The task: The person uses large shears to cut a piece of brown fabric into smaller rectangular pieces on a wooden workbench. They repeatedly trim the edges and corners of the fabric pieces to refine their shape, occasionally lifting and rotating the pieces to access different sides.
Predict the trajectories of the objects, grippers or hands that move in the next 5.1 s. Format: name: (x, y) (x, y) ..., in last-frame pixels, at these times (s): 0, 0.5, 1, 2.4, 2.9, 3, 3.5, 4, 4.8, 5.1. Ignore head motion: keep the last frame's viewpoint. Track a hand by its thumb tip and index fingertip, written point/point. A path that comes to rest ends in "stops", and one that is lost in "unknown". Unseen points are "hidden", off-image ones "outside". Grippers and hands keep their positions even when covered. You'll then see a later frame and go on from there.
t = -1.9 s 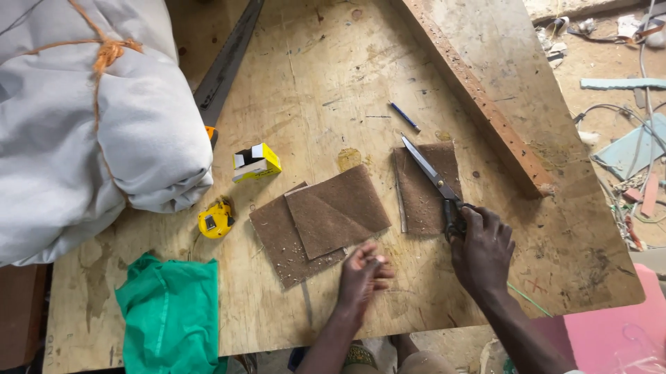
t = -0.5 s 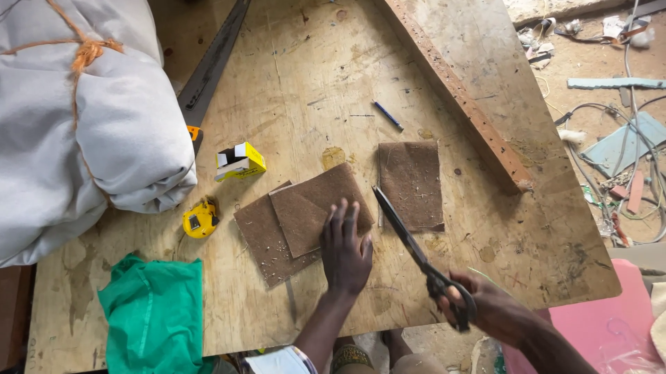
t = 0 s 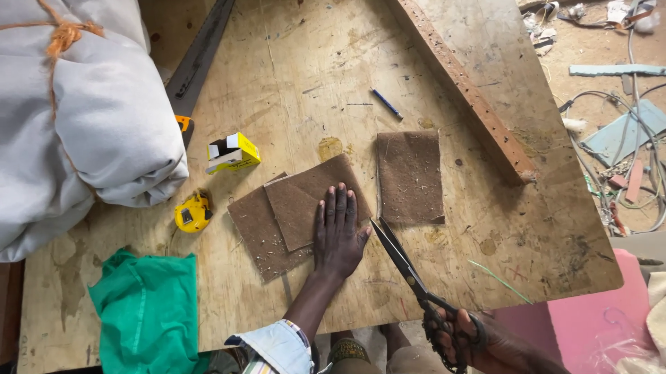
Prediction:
large black shears: (420, 294) (403, 267) (399, 272) (379, 260) (376, 262) (374, 260) (375, 251) (378, 236) (403, 204) (434, 170)
creased brown fabric piece: (314, 203) (314, 203) (314, 203) (315, 200) (313, 200) (313, 198) (319, 204) (327, 205) (338, 212) (337, 213)
left hand: (372, 226)/(350, 191) (371, 226)/(351, 191) (365, 231)/(369, 233) (358, 213)/(354, 215) (356, 213)/(348, 213) (355, 214)/(351, 212) (362, 226)/(357, 232) (363, 235)/(348, 248) (371, 247)/(363, 259) (337, 248)/(336, 256)
right hand: (462, 312)/(441, 315) (449, 278)/(412, 300) (436, 295)/(407, 303) (423, 283)/(379, 296) (410, 288)/(379, 298) (408, 286)/(376, 295) (408, 275)/(383, 281) (406, 256)/(387, 263) (401, 218)/(405, 221) (436, 206)/(449, 189)

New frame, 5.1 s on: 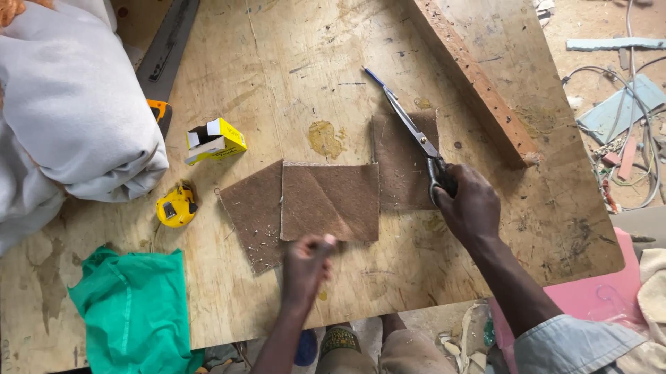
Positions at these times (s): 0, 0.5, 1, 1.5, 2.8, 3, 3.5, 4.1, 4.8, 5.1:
creased brown fabric piece: (330, 203) (328, 202) (327, 201) (328, 202) (314, 109) stops
brown fabric piece with pale specks: (258, 218) (258, 218) (258, 218) (258, 218) (258, 218) (261, 211) (270, 227) (252, 238) (292, 224) (286, 220)
left hand: (331, 240)/(330, 247) (291, 175)/(288, 169) (286, 167)/(285, 166) (292, 172)/(289, 166) (274, 100)/(261, 76) (273, 170)/(259, 142) (261, 197)/(265, 189) (223, 230)/(230, 223) (278, 189)/(293, 175) (321, 255)/(322, 231)
right hand: (434, 192)/(447, 174) (363, 183)/(361, 161) (357, 180)/(359, 162) (359, 183)/(363, 175) (330, 203)/(327, 183) (338, 219)/(331, 199) (322, 229)/(324, 200) (294, 232)/(292, 235) (414, 215)/(412, 199) (432, 203)/(449, 183)

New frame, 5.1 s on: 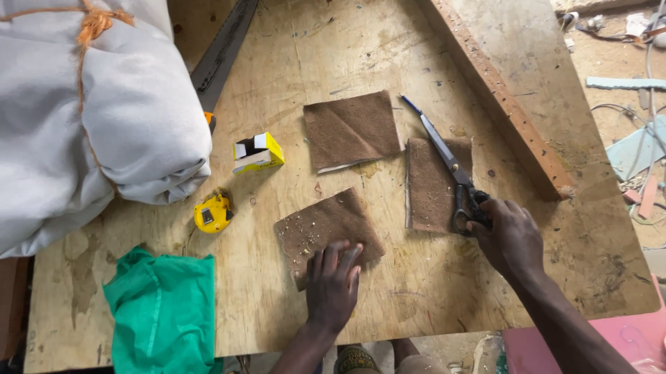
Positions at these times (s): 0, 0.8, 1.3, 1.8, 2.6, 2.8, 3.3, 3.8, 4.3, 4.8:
large black shears: (462, 179) (453, 299) (444, 309) (437, 317) (429, 316) (429, 316) (426, 316) (424, 319) (426, 317) (425, 310)
brown fabric piece with pale specks: (327, 233) (329, 234) (329, 234) (329, 234) (329, 234) (329, 234) (329, 234) (331, 238) (337, 238) (343, 240)
left hand: (357, 271)/(360, 246) (377, 263)/(364, 229) (378, 262)/(365, 231) (378, 261)/(365, 229) (375, 261)/(366, 230) (373, 261)/(370, 231) (382, 280)/(375, 259) (371, 241)/(397, 240) (386, 246)/(389, 249) (393, 253)/(393, 256)
right hand: (468, 227)/(485, 209) (492, 355)/(456, 301) unknown

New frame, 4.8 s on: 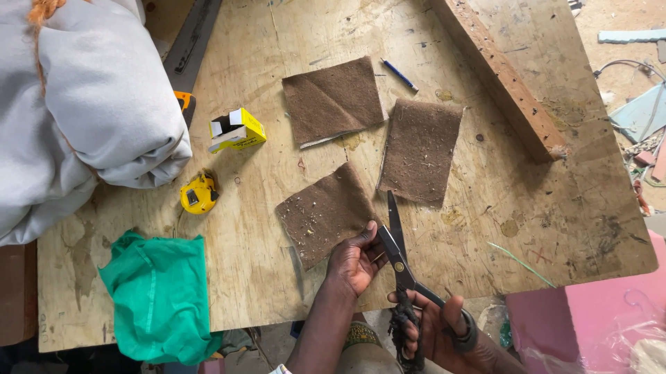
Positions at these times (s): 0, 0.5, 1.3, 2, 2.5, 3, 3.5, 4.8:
large black shears: (405, 279) (399, 281) (395, 267) (389, 258) (390, 242) (391, 232) (411, 209) (483, 154)
brown fabric piece with pale specks: (327, 215) (326, 216) (330, 217) (332, 219) (337, 220) (337, 222) (339, 232) (344, 232)
left hand: (375, 225)/(376, 229) (375, 228)/(377, 229) (374, 231)/(374, 239) (375, 241)/(376, 248) (374, 248)/(375, 258) (372, 254)/(373, 263) (372, 262)/(376, 271) (312, 225)/(298, 220)
right hand: (458, 300)/(390, 296) (439, 305)/(389, 297) (443, 285)/(381, 285) (436, 274)/(390, 276) (434, 259)/(390, 261) (430, 249)/(393, 250) (411, 231)/(409, 217) (415, 225)/(421, 193)

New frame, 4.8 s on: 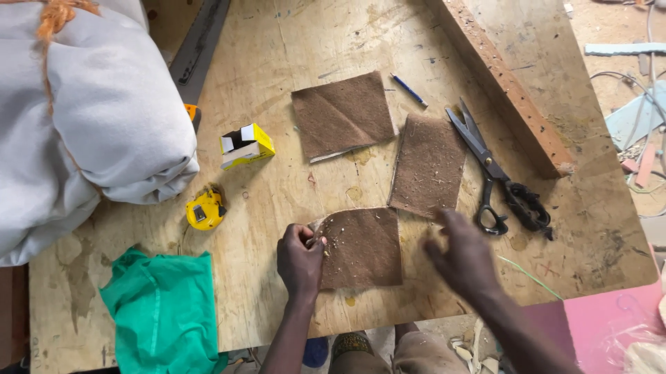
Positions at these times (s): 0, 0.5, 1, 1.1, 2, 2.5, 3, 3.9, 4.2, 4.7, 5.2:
brown fabric piece with pale specks: (356, 248) (351, 250) (344, 250) (345, 251) (344, 253) (345, 253) (342, 256) (376, 228) (383, 217) (316, 233) (316, 233)
left hand: (324, 242)/(311, 237) (309, 234)/(303, 217) (298, 240)/(291, 221) (298, 241)/(290, 219) (297, 244)/(293, 221) (346, 229)/(345, 205) (367, 228)/(375, 218) (352, 239)/(356, 226) (336, 231)/(332, 226) (284, 267)/(254, 251) (344, 212)/(340, 188)
right hand: (430, 243)/(435, 211) (395, 247)/(399, 209) (393, 238)/(390, 220) (388, 227)/(385, 210) (384, 213)/(382, 210) (400, 250)/(403, 245) (383, 275)/(395, 268) (425, 224)/(422, 224) (362, 166)/(361, 154) (488, 205)/(495, 177) (506, 201)/(514, 175)

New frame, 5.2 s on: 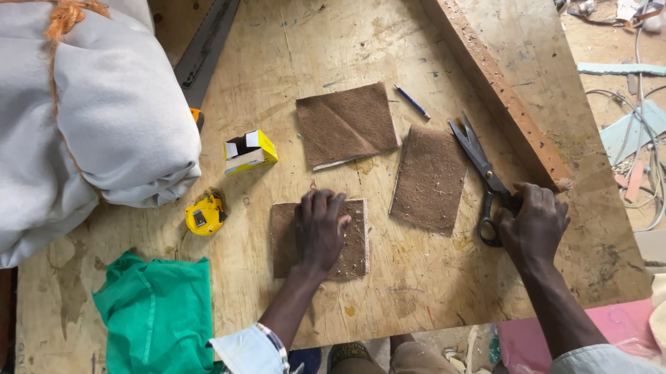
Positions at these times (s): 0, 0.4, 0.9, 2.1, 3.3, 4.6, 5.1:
large black shears: (495, 184) (496, 186) (497, 189) (417, 293) (416, 295) (417, 300) (411, 292)
brown fabric piece with pale specks: (319, 239) (320, 240) (323, 242) (333, 230) (332, 224) (339, 227) (340, 227)
left hand: (347, 219)/(344, 195) (344, 211)/(344, 197) (349, 212)/(344, 200) (336, 188)/(343, 183) (380, 248)/(372, 230) (383, 242)/(388, 249) (385, 241)/(392, 248)
right hand: (508, 213)/(516, 187) (503, 213)/(512, 194) (490, 230)/(512, 207) (440, 362)/(428, 309) (426, 343)/(419, 307) (426, 344)/(414, 307) (417, 336)/(407, 305)

